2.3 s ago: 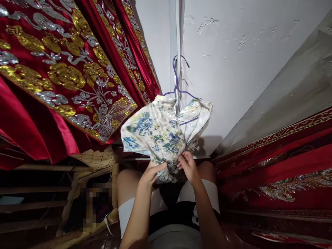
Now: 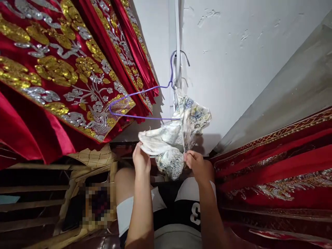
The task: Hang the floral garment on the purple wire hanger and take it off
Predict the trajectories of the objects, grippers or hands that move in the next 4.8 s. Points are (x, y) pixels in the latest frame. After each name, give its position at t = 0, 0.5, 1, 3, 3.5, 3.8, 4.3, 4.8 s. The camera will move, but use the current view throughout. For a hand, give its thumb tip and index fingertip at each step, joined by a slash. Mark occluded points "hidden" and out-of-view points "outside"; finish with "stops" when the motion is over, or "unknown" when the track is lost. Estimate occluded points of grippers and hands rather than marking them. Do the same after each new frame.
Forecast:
white floral garment: (177, 137) (185, 157) (175, 148) (188, 121) (130, 179) (166, 137) (172, 135) (169, 134)
purple wire hanger: (166, 99) (166, 99) (166, 99) (165, 85) (135, 140) (186, 105) (176, 100) (179, 100)
left hand: (140, 140)/(142, 143) (183, 157)/(190, 151) (152, 153)/(145, 159) (136, 98)/(139, 104) (153, 98)/(169, 114) unknown

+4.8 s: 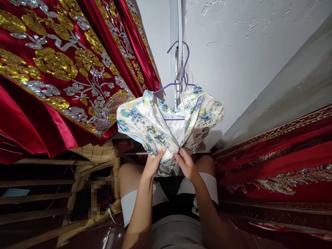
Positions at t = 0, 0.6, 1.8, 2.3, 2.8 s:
white floral garment: (170, 129) (174, 124) (183, 129) (186, 155) (174, 148)
left hand: (165, 148)/(163, 141) (180, 152)/(181, 154) (145, 130)/(147, 129) (186, 144)/(187, 134) (160, 149)/(153, 156)
right hand: (175, 154)/(175, 159) (181, 141)/(184, 149) (183, 149)/(187, 155) (185, 138)/(177, 147) (191, 114)/(184, 103)

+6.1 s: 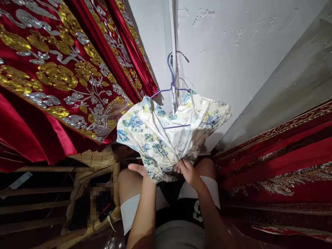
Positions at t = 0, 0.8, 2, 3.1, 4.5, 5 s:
white floral garment: (170, 135) (172, 131) (175, 135) (170, 147) (182, 130) (128, 181)
purple wire hanger: (173, 101) (173, 101) (173, 101) (173, 101) (172, 93) (126, 144)
left hand: (148, 163)/(162, 153) (179, 158)/(179, 162) (147, 131)/(148, 136) (143, 157)/(141, 159) (146, 102)/(142, 110) (141, 99)/(160, 117)
right hand: (178, 158)/(176, 168) (178, 106)/(178, 117) (172, 153)/(174, 162) (186, 122)/(179, 119) (252, 89)/(214, 91) (172, 149)/(167, 120)

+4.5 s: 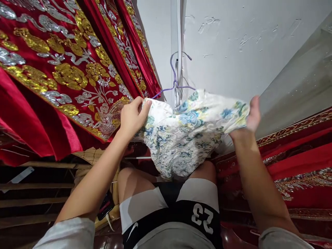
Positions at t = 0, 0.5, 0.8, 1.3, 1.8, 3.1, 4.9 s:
white floral garment: (184, 131) (130, 179) (154, 147) (171, 139) (167, 133) (180, 132) (176, 144)
purple wire hanger: (176, 95) (132, 143) (178, 114) (176, 104) (181, 100) stops
left hand: (150, 103)/(145, 110) (145, 100)/(163, 117) (174, 120)/(174, 115) (159, 151)/(155, 143) (162, 153)/(158, 148) (181, 113)/(179, 99) (144, 144)/(147, 151)
right hand: (253, 94)/(216, 94) (173, 149)/(170, 121) (200, 132)/(206, 112) (188, 145)/(188, 124) (174, 158)/(174, 166) (186, 100)/(187, 107) (183, 158)/(187, 167)

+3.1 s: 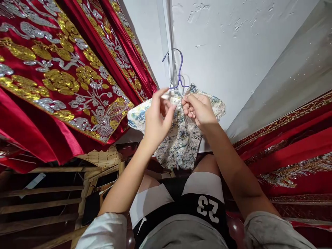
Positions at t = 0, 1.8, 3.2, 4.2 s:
white floral garment: (177, 129) (176, 141) (173, 141) (179, 142)
left hand: (177, 109)/(173, 95) (144, 143)/(148, 149) (142, 125)/(138, 130) unknown
right hand: (181, 95)/(182, 103) (184, 154)/(188, 162) (198, 118)/(208, 121) (200, 122)/(206, 127)

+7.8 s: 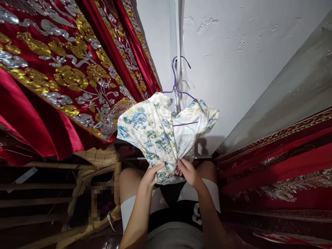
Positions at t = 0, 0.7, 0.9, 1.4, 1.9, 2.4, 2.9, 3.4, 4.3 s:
white floral garment: (166, 137) (172, 130) (175, 134) (174, 138) (174, 131) (187, 153) (183, 153) (169, 145) (183, 136)
left hand: (165, 162)/(163, 153) (174, 162)/(176, 162) (181, 163)/(182, 166) (173, 116)/(174, 110) unknown
right hand: (177, 160)/(176, 169) (174, 158)/(175, 167) (180, 121)/(179, 130) (178, 110)/(177, 121) (178, 145)/(178, 154) (190, 142)/(179, 151) (184, 132)/(178, 128) (193, 130)/(187, 129) (220, 114)/(221, 113)

